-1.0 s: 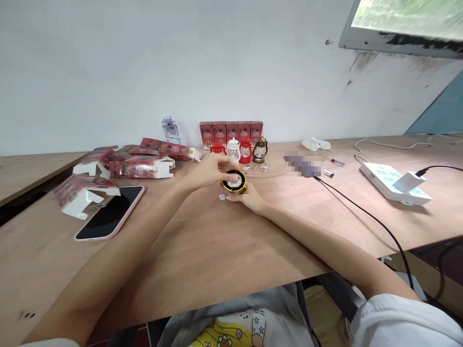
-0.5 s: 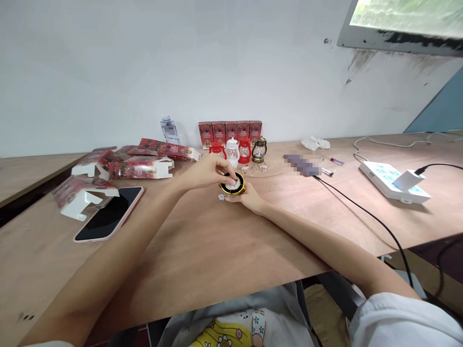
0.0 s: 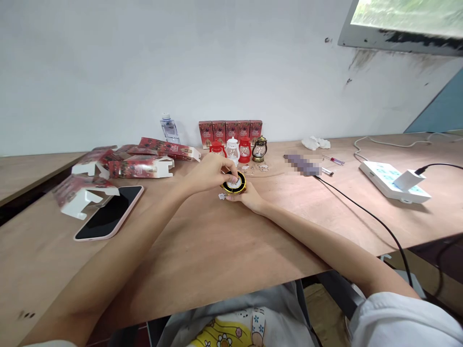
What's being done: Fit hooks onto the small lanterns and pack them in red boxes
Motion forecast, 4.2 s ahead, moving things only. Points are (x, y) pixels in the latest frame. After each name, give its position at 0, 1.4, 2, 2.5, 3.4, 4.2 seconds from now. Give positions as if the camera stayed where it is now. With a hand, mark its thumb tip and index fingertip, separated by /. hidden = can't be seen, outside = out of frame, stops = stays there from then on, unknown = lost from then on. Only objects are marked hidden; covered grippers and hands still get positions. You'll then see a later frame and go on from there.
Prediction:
small gold lantern: (234, 184) (234, 183) (240, 177) (237, 179) stops
small white battery cover: (221, 196) (221, 196) (223, 194) (218, 165) (231, 173) (233, 173)
left hand: (235, 179)/(237, 181) (237, 173)/(232, 167) (223, 200)/(222, 196) (215, 166)/(215, 172) (232, 176)/(231, 175) (233, 172)/(232, 175)

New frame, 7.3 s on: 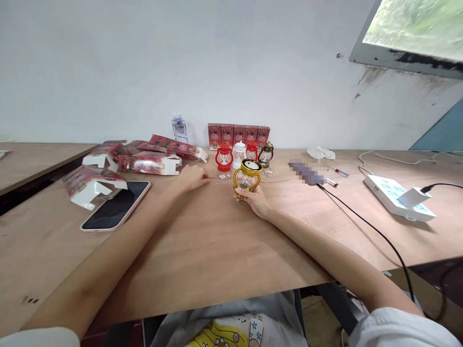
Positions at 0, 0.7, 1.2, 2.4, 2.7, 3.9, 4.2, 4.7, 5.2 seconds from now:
small gold lantern: (247, 178) (241, 182) (237, 184) (233, 189) (233, 190) (243, 188) stops
left hand: (208, 179)/(208, 180) (208, 167)/(212, 168) (239, 162)/(233, 166) (232, 179)/(232, 185) (231, 182)/(232, 186) (243, 194)/(239, 184) stops
right hand: (236, 191)/(238, 187) (230, 197)/(234, 191) (227, 201)/(228, 184) (226, 206)/(225, 186) (226, 206)/(225, 186) (229, 203)/(230, 185) stops

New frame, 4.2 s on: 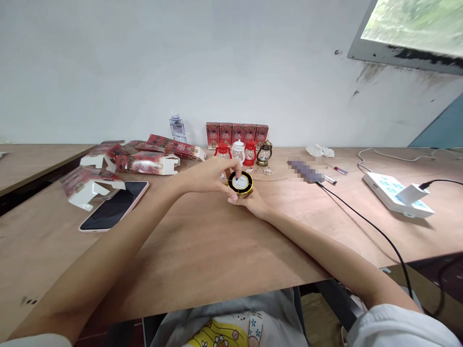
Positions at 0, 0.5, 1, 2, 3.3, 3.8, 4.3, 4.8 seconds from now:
left hand: (240, 196)/(236, 181) (238, 194)/(236, 181) (237, 194)/(235, 181) (241, 166)/(238, 170) (229, 177)/(230, 182) (227, 176)/(230, 181) (239, 173)/(240, 178) (241, 174)/(244, 173)

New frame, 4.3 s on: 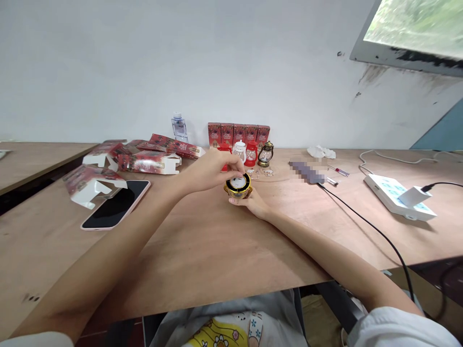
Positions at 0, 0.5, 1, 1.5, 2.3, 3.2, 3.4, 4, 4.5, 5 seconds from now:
small gold lantern: (238, 186) (237, 186) (238, 186) (238, 185) (237, 186) (236, 188) (235, 191) (239, 171) (244, 173) (248, 177)
left hand: (241, 174)/(242, 178) (242, 174)/(245, 174) (243, 175)/(243, 175) (244, 174)/(242, 173) (238, 176)/(238, 182) (239, 180)/(238, 178) (240, 188)/(236, 178) (234, 165)/(230, 167) (240, 173)/(237, 170) (207, 184)/(206, 184)
right hand: (229, 201)/(228, 184) (228, 201)/(227, 182) (228, 201)/(228, 183) (228, 201)/(226, 183) (228, 202)/(227, 182) (227, 203)/(226, 184) (227, 206)/(226, 185) (254, 172)/(251, 178) (254, 173)/(249, 171) (248, 179)/(249, 173)

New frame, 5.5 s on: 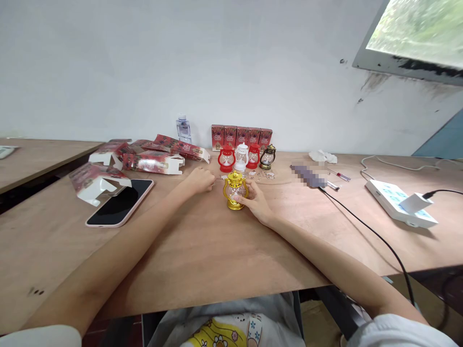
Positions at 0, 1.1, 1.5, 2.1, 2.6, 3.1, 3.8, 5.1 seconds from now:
thin wire hook: (215, 182) (215, 182) (216, 170) (220, 172) (220, 177) stops
left hand: (209, 185)/(209, 185) (209, 184)/(207, 184) (218, 160)/(212, 163) (226, 157)/(220, 162) (228, 167)/(220, 169) (226, 167)/(219, 168) (224, 171)/(220, 165) (226, 176)/(220, 170)

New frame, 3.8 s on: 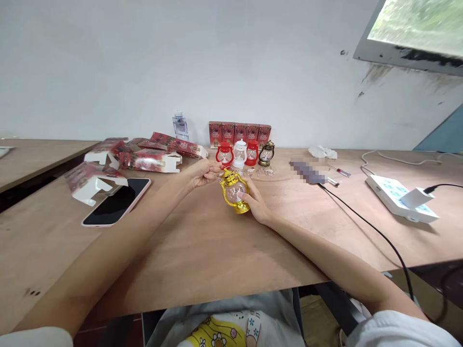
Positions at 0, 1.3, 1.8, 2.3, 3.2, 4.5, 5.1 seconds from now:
small gold lantern: (235, 193) (235, 193) (230, 195) (250, 182) (255, 181) stops
red cardboard lantern box: (150, 162) (150, 162) (150, 162) (149, 162) (199, 187) (206, 187) (197, 191)
left hand: (221, 168)/(217, 163) (224, 174)/(217, 167) (222, 159)/(217, 161) (184, 162)/(187, 155) (207, 207)/(209, 199) (203, 200)/(210, 188) (212, 211)/(217, 202)
right hand: (237, 193)/(235, 183) (237, 192)/(235, 186) (231, 197)/(232, 187) (245, 186)/(257, 172) (225, 213)/(217, 200) (221, 205)/(219, 192) (227, 202)/(220, 199)

